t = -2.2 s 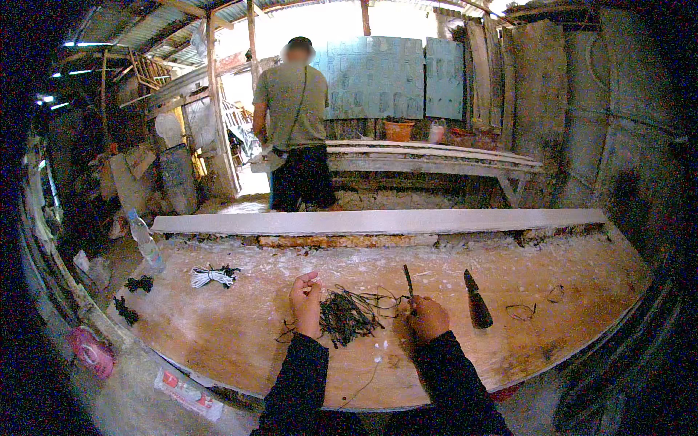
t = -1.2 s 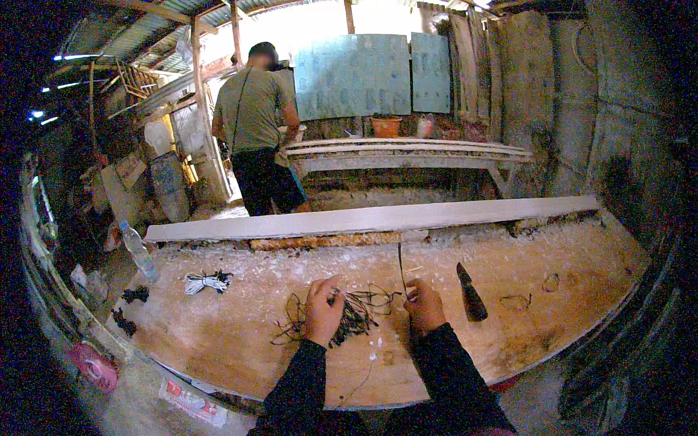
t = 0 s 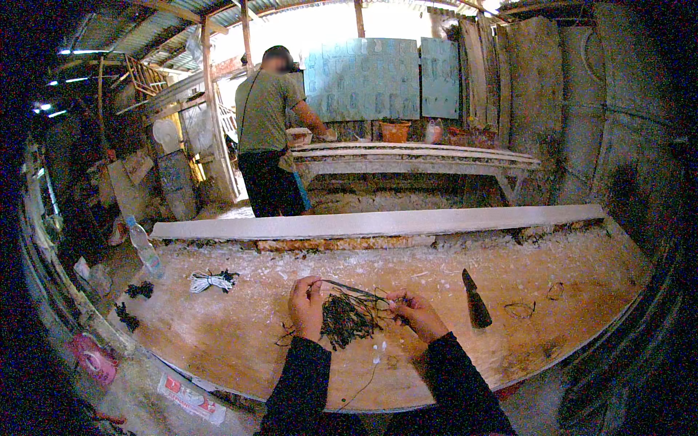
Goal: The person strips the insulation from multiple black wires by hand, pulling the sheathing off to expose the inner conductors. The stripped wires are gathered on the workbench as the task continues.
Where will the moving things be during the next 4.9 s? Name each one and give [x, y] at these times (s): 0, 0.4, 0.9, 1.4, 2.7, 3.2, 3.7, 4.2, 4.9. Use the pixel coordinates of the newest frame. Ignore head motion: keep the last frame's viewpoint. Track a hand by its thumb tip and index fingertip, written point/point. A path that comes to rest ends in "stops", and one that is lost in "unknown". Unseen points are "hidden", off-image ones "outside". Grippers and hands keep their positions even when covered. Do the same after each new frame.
flat black wire strip: [354, 290] [340, 294] [329, 299] [339, 292] [383, 276] [383, 256] [347, 277] [355, 283] [365, 284]
left hand: [318, 284]/[317, 281] [294, 278]/[295, 274] [283, 278]/[284, 273] [289, 280]/[293, 275] [318, 285]/[319, 280] [329, 289]/[330, 285] [367, 303]/[367, 303] [373, 309]/[368, 310] [379, 313]/[376, 315]
right hand: [392, 306]/[388, 299] [392, 311]/[390, 304] [388, 325]/[383, 320] [398, 316]/[398, 316] [458, 269]/[450, 265] [449, 274]/[444, 272] [386, 308]/[385, 307] [381, 314]/[382, 311] [382, 316]/[385, 315]

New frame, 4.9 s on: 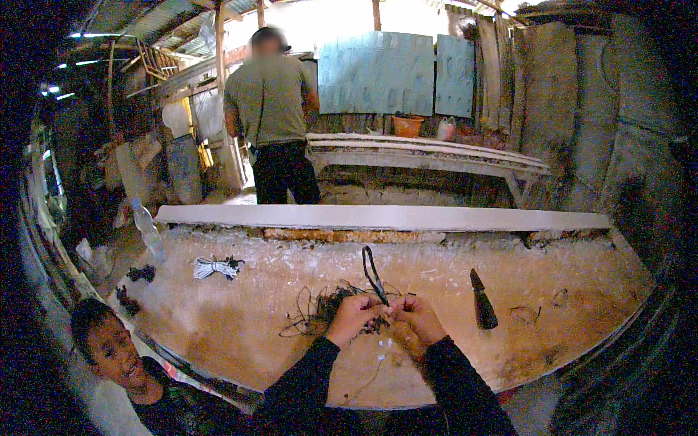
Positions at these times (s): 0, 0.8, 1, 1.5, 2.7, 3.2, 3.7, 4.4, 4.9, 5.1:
flat black wire strip: [374, 278] [363, 278] [363, 284] [354, 290] [351, 272] [352, 271] [355, 271] [351, 274] [362, 272] [374, 278]
left hand: [386, 309]/[383, 310] [375, 297]/[372, 299] [350, 282]/[350, 285] [325, 276]/[325, 277] [375, 296]/[371, 305] [375, 296]/[370, 304] [379, 300]/[375, 305] [381, 301]/[377, 303] stops

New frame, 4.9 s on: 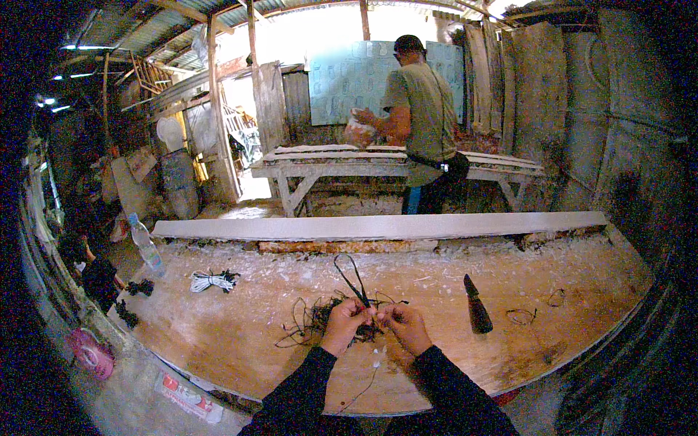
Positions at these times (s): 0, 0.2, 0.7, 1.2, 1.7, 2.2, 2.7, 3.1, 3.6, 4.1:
flat black wire strip: [354, 282] [367, 288] [368, 286] [381, 281] [370, 280] [368, 286] [384, 305] [397, 298] [394, 301] [377, 322]
left hand: [374, 309]/[368, 312] [374, 314]/[367, 313] [375, 313]/[367, 312] [381, 314]/[372, 315] [378, 314]/[370, 314] [374, 313]/[368, 309] [370, 316]/[367, 306] [371, 316]/[368, 306] [377, 317]/[374, 309] [381, 321]/[382, 315]
right hand: [380, 317]/[380, 318] [377, 317]/[376, 321] [383, 314]/[383, 317] [386, 313]/[386, 315] [385, 314]/[384, 311] [383, 317]/[384, 312] [382, 331]/[376, 323] [382, 323]/[378, 316] [384, 316]/[383, 312] [388, 312]/[386, 313]

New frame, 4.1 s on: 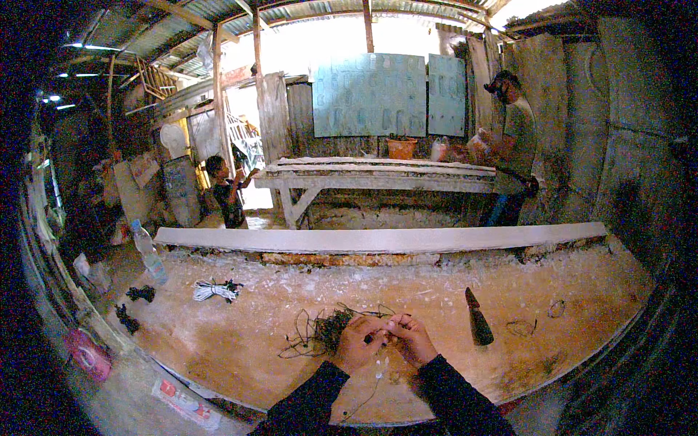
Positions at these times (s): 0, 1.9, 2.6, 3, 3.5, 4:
left hand: [383, 333]/[385, 327] [379, 329]/[374, 317] [378, 324]/[377, 319] [381, 327]/[378, 321] [382, 326]/[379, 325] [381, 341]/[384, 339]

